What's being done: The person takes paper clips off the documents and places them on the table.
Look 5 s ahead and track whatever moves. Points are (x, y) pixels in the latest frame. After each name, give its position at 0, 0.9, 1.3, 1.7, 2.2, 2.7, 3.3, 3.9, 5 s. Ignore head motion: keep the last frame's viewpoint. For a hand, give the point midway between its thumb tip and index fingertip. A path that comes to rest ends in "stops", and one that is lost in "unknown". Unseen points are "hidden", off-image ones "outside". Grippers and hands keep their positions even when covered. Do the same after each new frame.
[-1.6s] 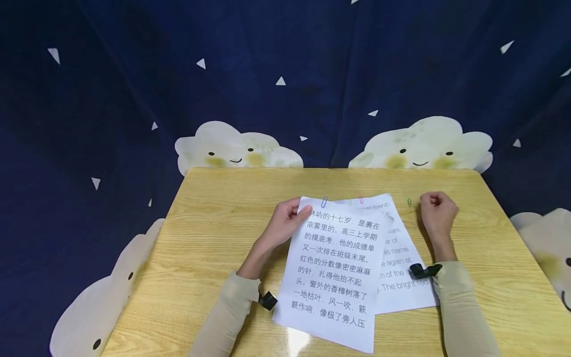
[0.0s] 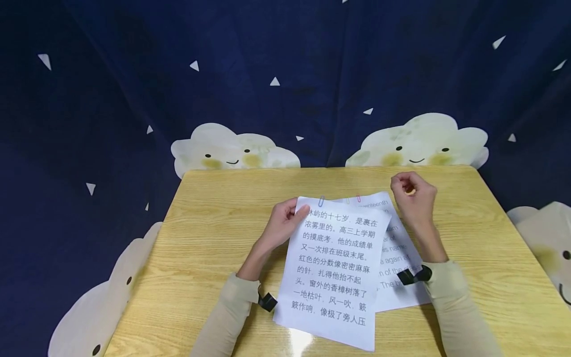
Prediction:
blue paper clip: (321, 202) (320, 200) (319, 201) (320, 201) (324, 203) (326, 205) (329, 207) (331, 209) (333, 212)
left hand: (314, 208) (312, 206) (312, 206) (313, 207) (316, 210) (318, 213) (321, 215) (323, 217) (325, 218)
right hand: (398, 180) (378, 187) (374, 190) (364, 194) (352, 201) (343, 210) (341, 211) (339, 213) (338, 215)

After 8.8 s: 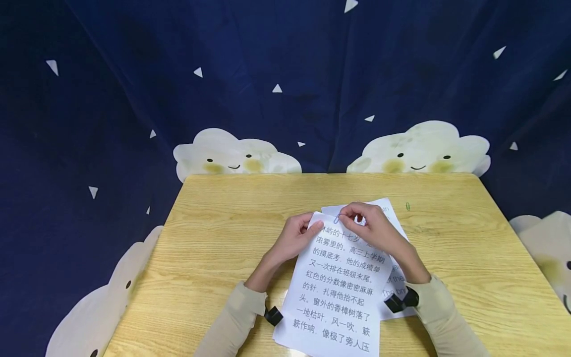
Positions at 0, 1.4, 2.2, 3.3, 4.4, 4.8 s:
blue paper clip: (337, 219) (338, 220) (339, 220) (345, 216) (349, 214) (354, 211)
left hand: (327, 225) (328, 227) (328, 227) (323, 222) (319, 219) (318, 218)
right hand: (342, 220) (342, 221) (342, 221) (350, 217) (354, 215) (360, 211)

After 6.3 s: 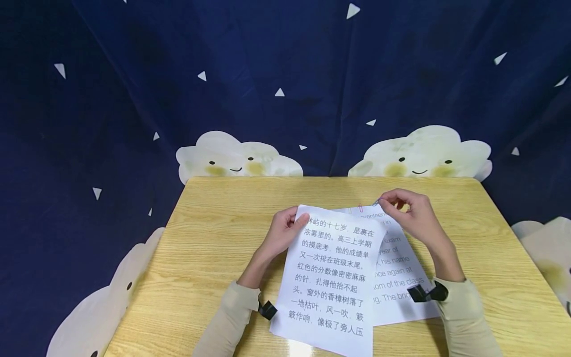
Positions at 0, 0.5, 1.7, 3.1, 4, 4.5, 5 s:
blue paper clip: (376, 202) (379, 202) (390, 200) (402, 199) (406, 199) (410, 199) (411, 203)
right hand: (382, 202) (385, 201) (398, 197) (407, 195) (412, 194) (415, 195) (417, 200)

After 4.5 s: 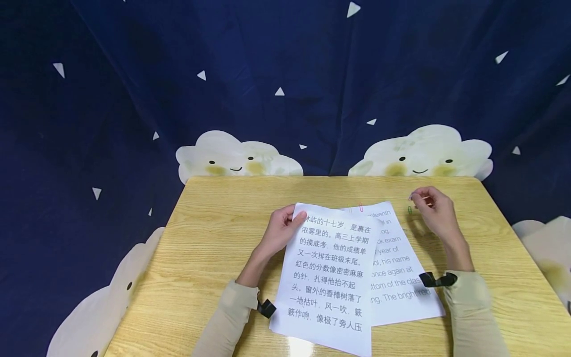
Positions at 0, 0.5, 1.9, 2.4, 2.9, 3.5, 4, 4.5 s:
Chinese text document: (326, 276) (325, 275) (323, 273) (311, 259) (289, 251) (281, 251) stops
blue paper clip: (410, 198) (412, 203) (418, 211) stops
left hand: (310, 214) (309, 213) (306, 212) (287, 204) (267, 200) (256, 204) (254, 200) (301, 207)
right hand: (415, 195) (417, 200) (423, 208) (427, 207) (428, 206) (426, 206) (426, 206) (421, 201)

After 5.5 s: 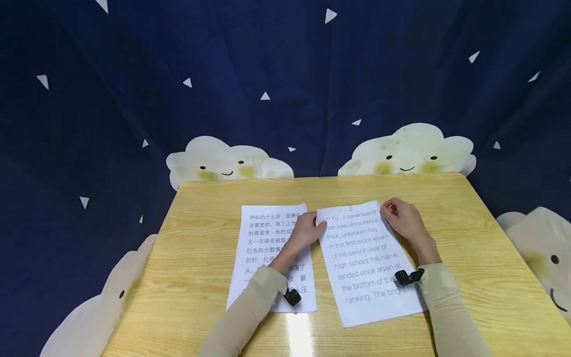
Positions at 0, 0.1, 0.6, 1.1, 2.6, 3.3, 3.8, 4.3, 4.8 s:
English text document with clips: (368, 261) (370, 262) (367, 261) (358, 266) (346, 268) stops
left hand: (326, 223) (328, 223) (325, 219) (321, 216) (315, 216) stops
right hand: (385, 208) (384, 209) (381, 195) (368, 199) (355, 206) stops

